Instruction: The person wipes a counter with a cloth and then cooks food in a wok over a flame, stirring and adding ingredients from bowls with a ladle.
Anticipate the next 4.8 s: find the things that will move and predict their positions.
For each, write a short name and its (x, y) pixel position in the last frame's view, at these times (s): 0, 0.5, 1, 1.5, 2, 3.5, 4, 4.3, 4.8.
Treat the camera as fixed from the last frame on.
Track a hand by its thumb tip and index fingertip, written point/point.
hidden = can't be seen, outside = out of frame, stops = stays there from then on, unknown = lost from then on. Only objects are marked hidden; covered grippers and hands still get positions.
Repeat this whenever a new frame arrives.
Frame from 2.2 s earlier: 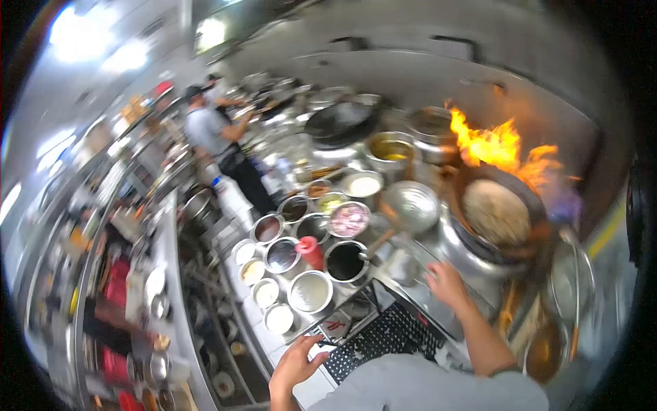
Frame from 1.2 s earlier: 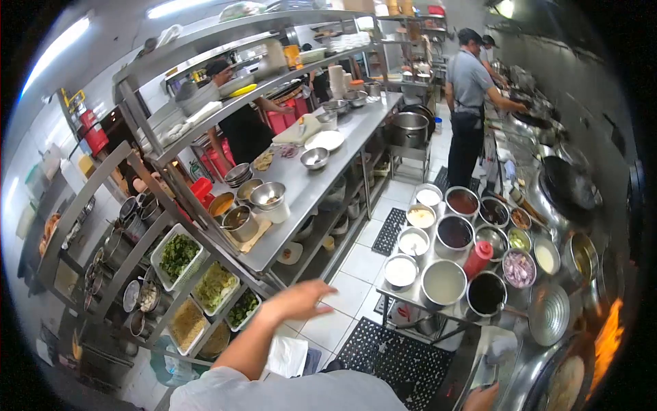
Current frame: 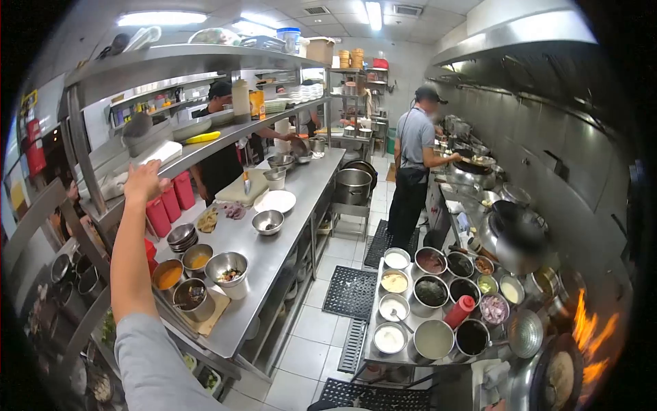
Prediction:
left hand: (165, 181)/(157, 161) (160, 173)/(145, 145) (143, 191)/(143, 176) (138, 187)/(140, 177) (146, 199)/(141, 177) outside/(511, 403) outside outside outside/(489, 409)
right hand: (493, 402)/(502, 400) (494, 406)/(502, 404) (494, 406)/(501, 406) (495, 403)/(501, 405) (494, 403)/(501, 403) (500, 405)/(498, 405) outside outside outside

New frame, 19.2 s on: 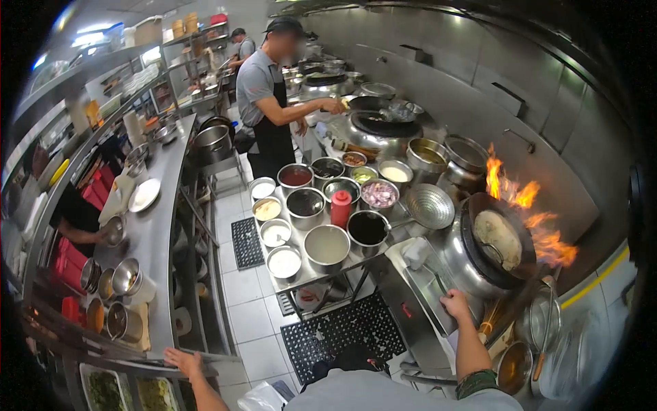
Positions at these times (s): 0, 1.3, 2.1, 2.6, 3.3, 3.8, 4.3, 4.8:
long steel ladle with wooden handle: (547, 325) (547, 325) (547, 325) (547, 325) (547, 325) (547, 325) (548, 318) (544, 259)
left hand: (197, 354)/(167, 350) (199, 353)/(172, 351) (196, 353)/(166, 352) (197, 356)/(166, 350) (344, 345)/(337, 329) (460, 297)/(457, 292) (456, 293)/(448, 293) (458, 292)/(451, 292)
right hand: (440, 300)/(447, 301) (441, 300)/(449, 299) (441, 300)/(449, 299) (441, 302)/(449, 301) (444, 299)/(447, 295) (444, 302)/(447, 297) (537, 358)/(547, 351) (541, 292)/(546, 284)

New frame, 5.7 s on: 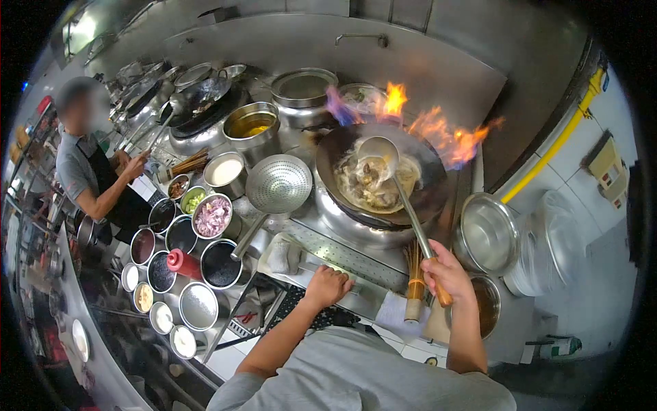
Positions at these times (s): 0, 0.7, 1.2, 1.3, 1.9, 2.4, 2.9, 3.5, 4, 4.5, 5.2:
long steel ladle with wooden handle: (407, 211) (415, 205) (413, 203) (411, 207) (403, 204) (402, 202) (400, 200) (421, 199) (405, 219) (403, 211) (405, 210)
left hand: (352, 282)/(342, 283) (353, 296)/(342, 284) (350, 295)/(343, 283) (350, 294)/(343, 282) (347, 293)/(345, 282) (344, 290)/(344, 280) (344, 290)/(344, 281) (380, 236)/(377, 218) (378, 237)/(376, 220) (379, 234)/(376, 217) (350, 273)/(344, 268)
right hand: (424, 264)/(422, 242) (423, 253)/(429, 233) (424, 235)/(422, 229) (431, 237)/(426, 234) (420, 252)/(414, 237) (413, 257)/(412, 237) (408, 259)/(410, 237) (417, 237)/(425, 221) (421, 253)/(414, 241) (407, 264)/(413, 242) (417, 237)/(411, 228)

